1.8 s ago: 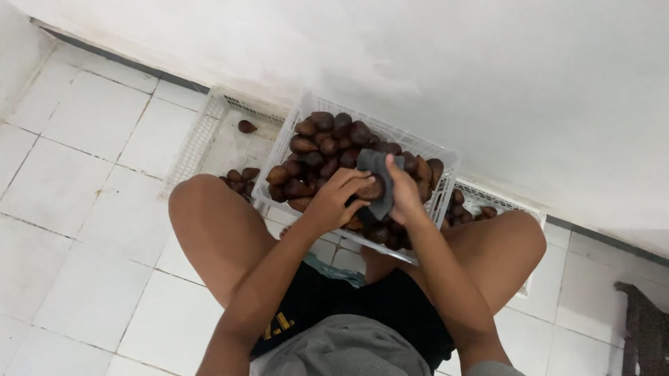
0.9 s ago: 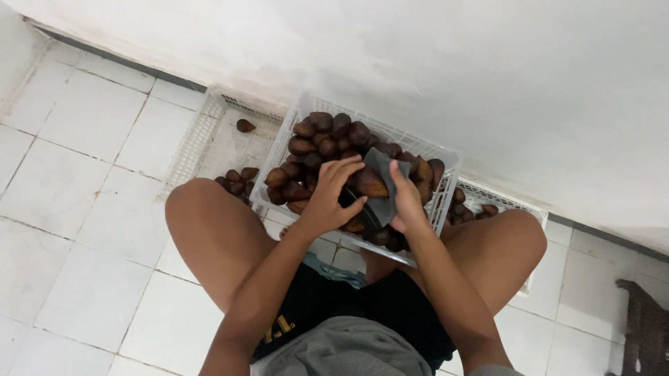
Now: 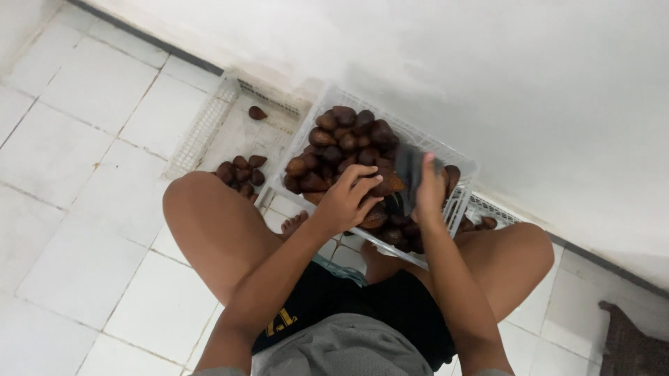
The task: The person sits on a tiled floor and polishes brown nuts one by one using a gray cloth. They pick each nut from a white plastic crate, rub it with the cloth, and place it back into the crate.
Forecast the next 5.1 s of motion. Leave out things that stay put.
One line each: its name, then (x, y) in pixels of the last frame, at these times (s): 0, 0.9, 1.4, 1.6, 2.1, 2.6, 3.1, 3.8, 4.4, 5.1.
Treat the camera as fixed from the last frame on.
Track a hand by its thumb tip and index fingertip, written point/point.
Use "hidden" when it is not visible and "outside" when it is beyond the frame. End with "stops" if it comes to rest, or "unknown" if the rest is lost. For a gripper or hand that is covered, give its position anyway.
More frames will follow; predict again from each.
gray cloth: (409, 172) (371, 140) (274, 150) (282, 149) (234, 123) (206, 66) (225, 79) (244, 94) (382, 169) (367, 167)
reddish-brown pointed nut: (386, 185) (289, 148) (267, 164) (265, 165) (199, 123) (181, 68) hidden hidden hidden hidden
left hand: (380, 194)/(381, 180) (293, 164)/(276, 157) (282, 169)/(262, 148) (276, 171)/(256, 149) (211, 133)/(203, 102) (123, 54)/(130, 65) (202, 104)/(200, 112) (196, 81)/(193, 98) (304, 132)/(300, 131) (348, 141)/(352, 134)
right hand: (423, 139)/(428, 161) (379, 124)/(380, 115) (277, 151)/(278, 123) (270, 148)/(273, 125) (229, 152)/(212, 92) (182, 64)/(187, 44) (242, 123)/(242, 109) (214, 91)/(234, 71) (396, 149)/(389, 147) (436, 180)/(436, 173)

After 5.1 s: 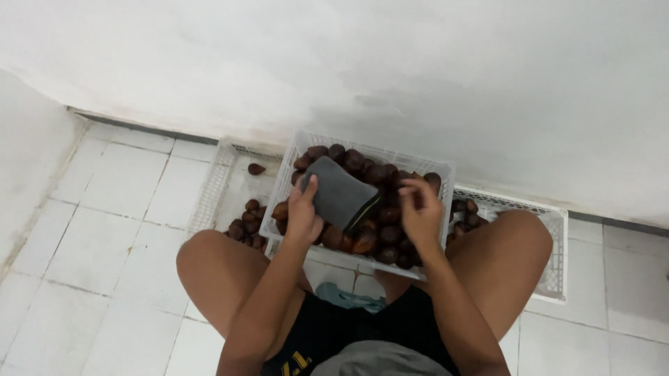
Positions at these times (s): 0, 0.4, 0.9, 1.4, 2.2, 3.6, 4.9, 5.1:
gray cloth: (339, 194) (346, 186) (345, 191) (348, 202) (358, 218) (462, 190) (386, 201) (388, 202)
dark brown nut: hidden hidden hidden hidden hidden hidden (366, 209) (384, 211)
left hand: (314, 176)/(319, 169) (328, 177)/(335, 170) (320, 185)/(324, 179) (349, 209)/(343, 185) (365, 210)/(356, 206) (364, 204)/(356, 185) (377, 209)/(373, 195) (389, 215)/(390, 199)
right hand: (406, 191)/(403, 183) (388, 185)/(399, 160) (388, 186)/(402, 155) (367, 212)/(373, 189) (352, 237)/(357, 193) (455, 186)/(470, 171) (385, 216)/(380, 187) (404, 185)/(386, 179)

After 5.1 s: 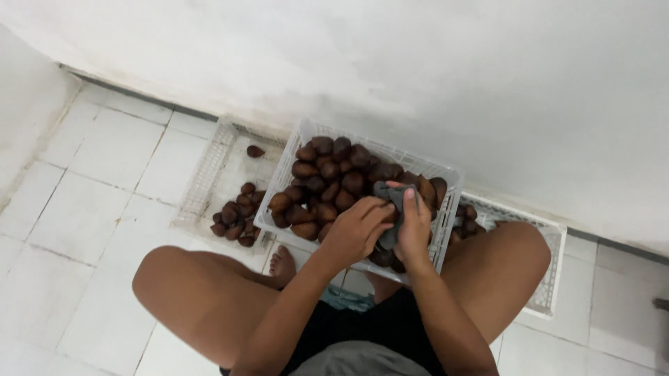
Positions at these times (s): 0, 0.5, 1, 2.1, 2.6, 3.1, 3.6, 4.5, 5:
gray cloth: (391, 207) (402, 228) (413, 208) (404, 205) (413, 144) (386, 199) (383, 232) (378, 215) (376, 216)
dark brown nut: (387, 217) (376, 234) (375, 200) (375, 213) (389, 149) (361, 202) (361, 238) (359, 230) (357, 230)
left hand: (392, 223)/(395, 206) (392, 237)/(386, 224) (378, 208)/(372, 196) (394, 220)/(386, 199) (405, 155)/(398, 138) (375, 206)/(367, 193) (376, 243)/(372, 220) (370, 234)/(367, 225) (367, 233)/(362, 223)
right hand: (410, 191)/(392, 182) (393, 240)/(396, 216) (417, 228)/(419, 193) (406, 205)/(399, 177) (420, 141)/(415, 119) (397, 191)/(394, 170) (386, 234)/(386, 210) (379, 211)/(375, 200) (383, 217)/(379, 197)

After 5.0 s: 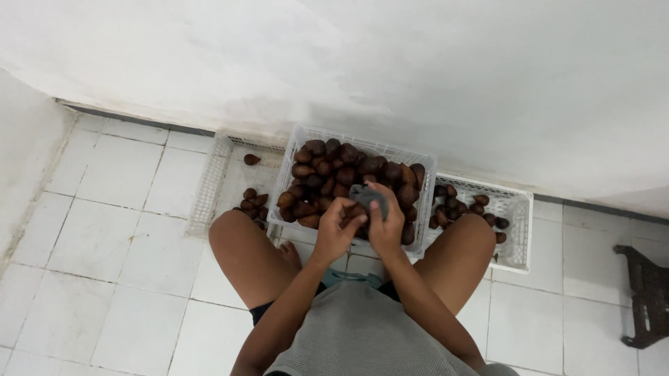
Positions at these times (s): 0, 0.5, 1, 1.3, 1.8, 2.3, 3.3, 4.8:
gray cloth: (370, 198) (374, 199) (365, 201) (381, 205) (364, 201) (371, 199) (379, 215) (380, 190)
dark brown nut: (355, 212) (359, 209) (350, 211) (358, 211) (351, 214) (357, 218) (368, 218) (360, 223)
left hand: (364, 214)/(359, 206) (366, 213)/(362, 201) (360, 211)/(355, 192) (361, 222)/(357, 201) (364, 217)/(361, 204) (350, 208)/(364, 203) (368, 227)/(371, 207) (360, 233)/(356, 216)
right hand: (375, 198)/(370, 183) (378, 199)/(381, 181) (365, 208)/(368, 184) (401, 183)/(392, 179) (361, 210)/(372, 186) (372, 213)/(379, 184) (396, 198)/(371, 201) (399, 186)/(395, 198)

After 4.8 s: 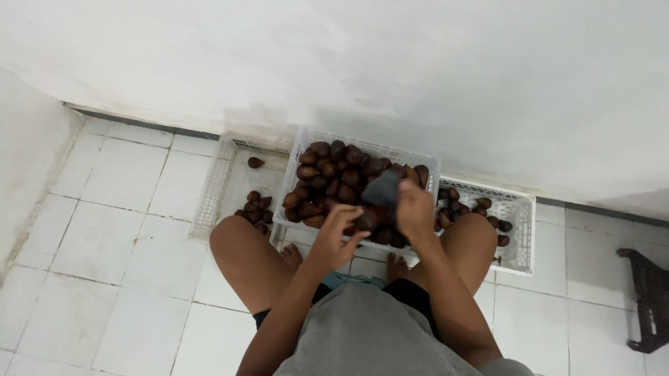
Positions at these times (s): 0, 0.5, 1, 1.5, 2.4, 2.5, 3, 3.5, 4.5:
gray cloth: (384, 189) (375, 200) (387, 193) (388, 190) (401, 190) (400, 194) (407, 186) (369, 203) (358, 210)
dark brown nut: (366, 220) (363, 212) (357, 214) (369, 215) (359, 192) (357, 192) (349, 202) (353, 213) (343, 216)
left hand: (366, 231)/(361, 213) (371, 219)/(364, 198) (357, 206)/(356, 203) (364, 215)/(371, 206) (362, 205)/(358, 183) (364, 203)/(357, 184) (342, 202)/(348, 189) (348, 209)/(353, 197) (329, 223)/(328, 217)
right hand: (402, 185)/(399, 197) (385, 193)/(374, 199) (382, 214)/(405, 186) (407, 184)/(402, 174) (418, 184)/(403, 181) (407, 196)/(420, 187) (424, 187)/(422, 181) (373, 206)/(374, 194) (345, 219)/(358, 199)

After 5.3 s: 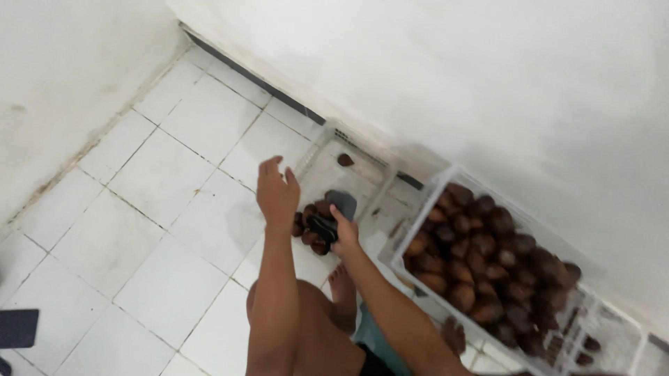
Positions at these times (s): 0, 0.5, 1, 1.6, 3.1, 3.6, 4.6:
gray cloth: (337, 210) (333, 221) (334, 216) (516, 251) outside (569, 300) (586, 284)
dark brown nut: (324, 208) hidden hidden (337, 168) stops
large brown nut: hidden hidden hidden hidden (562, 275) (547, 299) (550, 281)
left hand: (285, 171)/(281, 160) (310, 164)/(302, 156) (329, 149)/(327, 165) (423, 187)/(428, 191) (559, 303)/(554, 276) (542, 313)/(550, 284) (548, 300)/(546, 266)
right hand: (333, 203)/(329, 211) (328, 213)/(333, 227) (330, 214)/(336, 208) (527, 254)/(533, 242) outside (588, 302)/(602, 286) (631, 297)/(618, 283)

